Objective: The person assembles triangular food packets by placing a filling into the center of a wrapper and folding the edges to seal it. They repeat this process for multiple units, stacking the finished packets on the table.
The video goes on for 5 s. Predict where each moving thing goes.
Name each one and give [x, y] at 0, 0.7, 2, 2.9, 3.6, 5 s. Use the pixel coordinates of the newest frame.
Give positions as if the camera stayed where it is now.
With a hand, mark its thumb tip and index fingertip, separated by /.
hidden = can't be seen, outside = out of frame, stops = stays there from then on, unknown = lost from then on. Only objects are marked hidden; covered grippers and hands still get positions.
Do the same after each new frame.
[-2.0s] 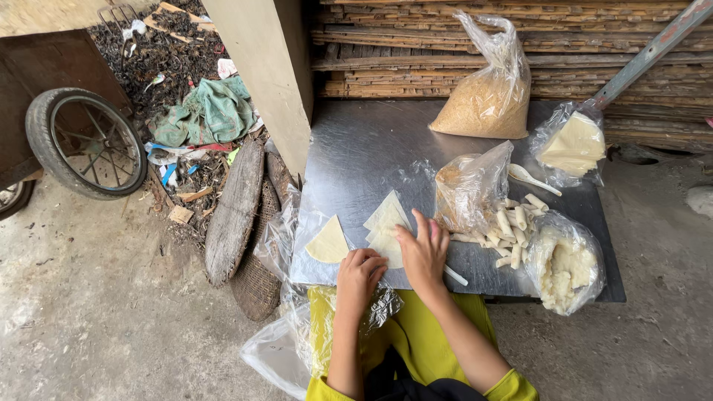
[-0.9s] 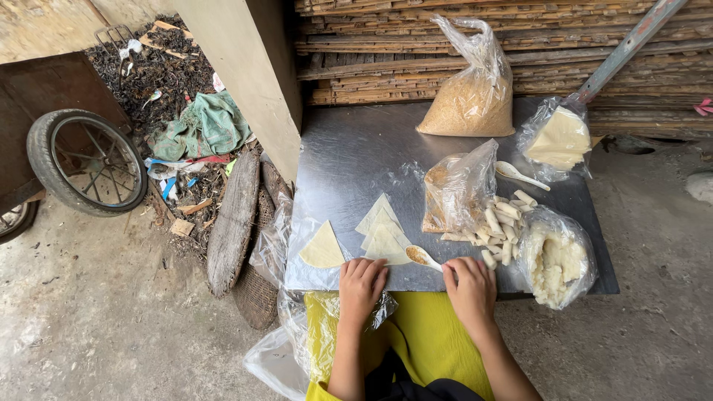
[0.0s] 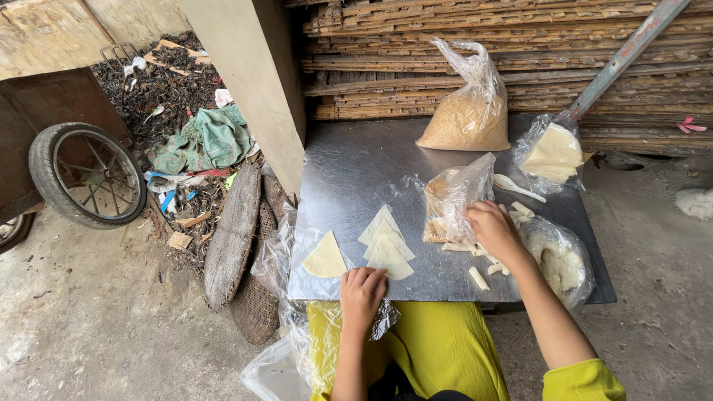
white plastic spoon with filling residue: [460, 216] [460, 214] [417, 261] [403, 260] [450, 260] [457, 260]
right hand: [472, 218]/[465, 215] [468, 214]/[468, 216] [435, 264]/[428, 257] [427, 272]/[417, 259] [452, 268]/[460, 254] [389, 257]/[389, 253]

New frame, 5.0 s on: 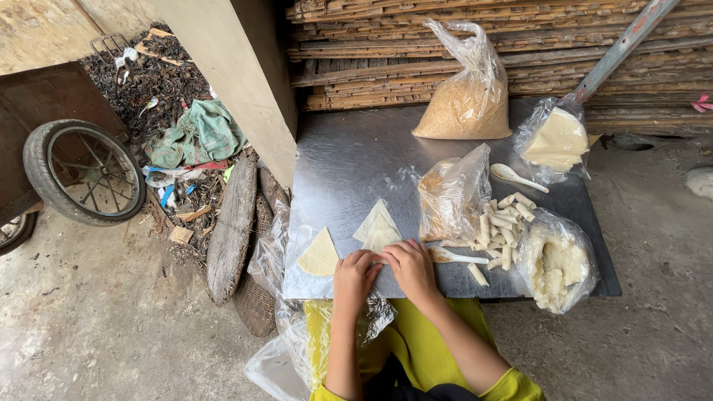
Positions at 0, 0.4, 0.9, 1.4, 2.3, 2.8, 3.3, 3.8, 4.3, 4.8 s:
white plastic spoon with filling residue: [455, 257] [455, 257] [455, 257] [455, 257] [455, 257] [455, 257] [455, 257] [455, 257] [453, 259] [497, 198]
thin triangular wrapper: [381, 254] [379, 251] [375, 248] [376, 245] [385, 234] [388, 216] [395, 219] hidden hidden hidden
thin triangular wrapper: [381, 234] [381, 234] [381, 234] [381, 234] [381, 234] [374, 244] [395, 271] stops
left hand: [381, 263]/[376, 258] [378, 258]/[376, 252] [376, 253]/[374, 248] [376, 251]/[374, 245] [376, 259]/[373, 253] [375, 260]/[374, 256] [375, 262]/[371, 258] [384, 279]/[384, 273] [389, 285]/[387, 279] [383, 286]/[387, 276]
right hand: [385, 254]/[385, 249] [386, 253]/[385, 250] [383, 254]/[383, 248] [383, 249]/[383, 243] [379, 246]/[380, 228] [383, 222]/[385, 212] [402, 227]/[403, 219] [493, 245]/[501, 235] [467, 261]/[472, 256] [515, 196]/[511, 188]

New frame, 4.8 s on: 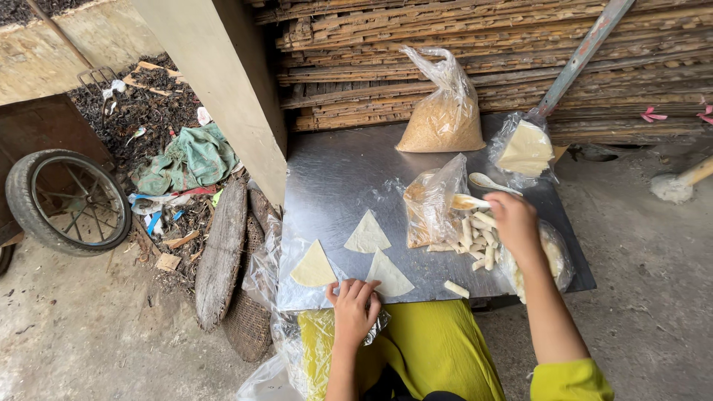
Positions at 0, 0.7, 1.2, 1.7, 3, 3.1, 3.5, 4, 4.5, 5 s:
white plastic spoon with filling residue: [474, 203] [446, 217] [463, 200] [454, 240] [425, 260] [431, 261] stops
thin triangular wrapper: [388, 276] [388, 276] [388, 276] [388, 276] [385, 274] [385, 274] [379, 272] [376, 265] [378, 262] [377, 258]
left hand: [374, 294]/[377, 283] [374, 293]/[375, 287] [375, 294]/[375, 290] [377, 294]/[376, 290] [375, 298]/[381, 284] [376, 297]/[381, 285] [378, 296]/[379, 287] [375, 279]/[374, 273] [377, 282]/[376, 276] [374, 275]/[373, 269]
right hand: [492, 201]/[487, 194] [451, 222]/[446, 219] [487, 196]/[475, 196] [473, 246]/[462, 241] [436, 273]/[441, 260] [418, 286]/[425, 271] [395, 293]/[395, 279] [383, 275]/[385, 271] [386, 283]/[384, 273] [383, 275]/[382, 268]

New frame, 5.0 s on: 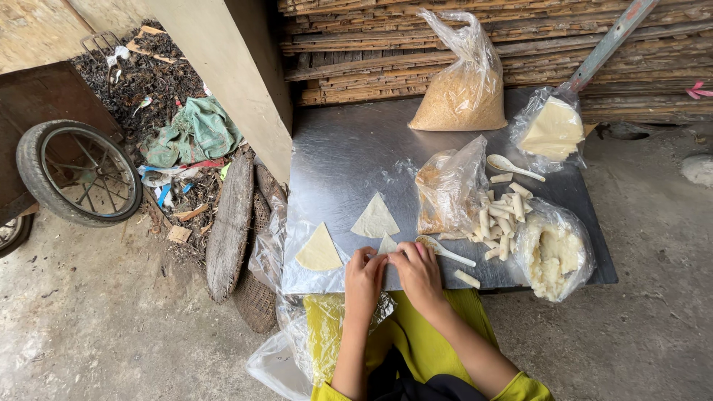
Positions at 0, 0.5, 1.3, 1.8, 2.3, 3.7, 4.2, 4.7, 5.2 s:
white plastic spoon with filling residue: [446, 253] [446, 253] [446, 253] [446, 253] [446, 253] [446, 253] [463, 243] [457, 192] [451, 205]
thin triangular wrapper: [387, 248] [387, 247] [386, 246] [387, 254] [385, 254] [483, 217] hidden hidden hidden
thin triangular wrapper: [375, 218] [375, 218] [375, 218] [375, 218] [375, 218] [378, 214] [382, 214] [386, 229] [384, 238]
left hand: [383, 261]/[383, 254] [384, 260]/[383, 254] [385, 254]/[383, 245] [386, 263]/[384, 255] [384, 260]/[383, 249] [373, 228]/[369, 224] [376, 221]/[374, 214] [378, 244]/[377, 239] [373, 255]/[377, 243]
right hand: [393, 261]/[391, 254] [394, 259]/[391, 246] [395, 253]/[392, 241] [395, 260]/[394, 253] [395, 257]/[393, 246] [475, 237]/[482, 229] [483, 249]/[481, 244] [467, 197]/[460, 192] [460, 208]/[459, 207]

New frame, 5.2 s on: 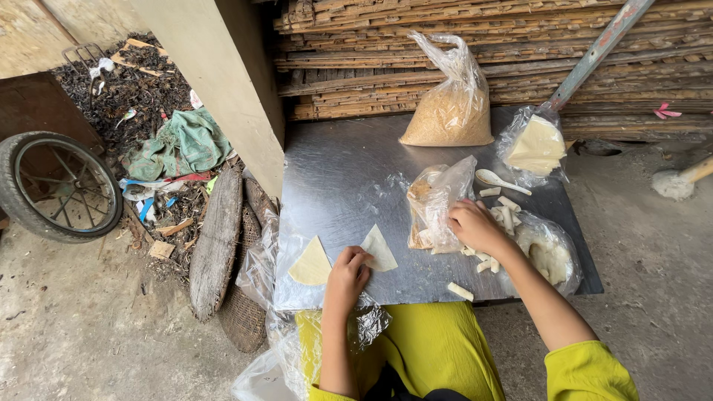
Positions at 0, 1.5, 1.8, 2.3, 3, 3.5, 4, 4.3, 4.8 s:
white plastic spoon with filling residue: [443, 221] [443, 217] [460, 202] [476, 221] [387, 261] [477, 219] [456, 222] stops
left hand: [366, 270]/[369, 257] [377, 275]/[376, 272] [376, 275]/[375, 271] [371, 275]/[371, 268] [372, 279]/[371, 273] [370, 278]/[370, 263] [370, 280]/[374, 268] stops
right hand: [449, 221]/[448, 220] [450, 215]/[446, 210] [474, 195]/[471, 194] [498, 222]/[492, 219] [410, 273]/[400, 261] [499, 235]/[498, 232] [481, 243]/[480, 221] [399, 272]/[404, 260] [381, 278]/[381, 258]

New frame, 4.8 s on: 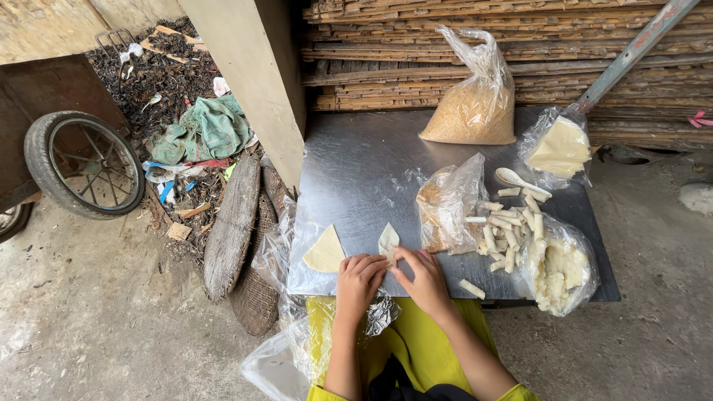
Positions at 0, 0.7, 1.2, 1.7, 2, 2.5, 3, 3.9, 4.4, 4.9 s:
thin triangular wrapper: [389, 246] [387, 241] [387, 239] [388, 236] [387, 236] [388, 235] [386, 230] [456, 227] [535, 203] hidden
pale yellow stack of triangular wrappers: [325, 252] [325, 252] [325, 252] [325, 252] [325, 252] [325, 252] [325, 252] [327, 248] [328, 246] [360, 243]
left hand: [384, 271]/[385, 261] [386, 257]/[385, 251] [383, 250]/[383, 244] [383, 249]/[383, 240] [385, 253]/[382, 236] [386, 255]/[382, 233] [388, 257]/[382, 232] [354, 265]/[347, 249] [341, 259]/[337, 255] [365, 266]/[365, 256]
right hand: [394, 270]/[395, 250] [393, 249]/[394, 244] [391, 250]/[392, 242] [388, 253]/[388, 240] [392, 248]/[390, 237] [389, 247]/[388, 237] [393, 244]/[392, 231] [446, 225]/[455, 216] [513, 229]/[525, 211] [374, 265]/[372, 247]

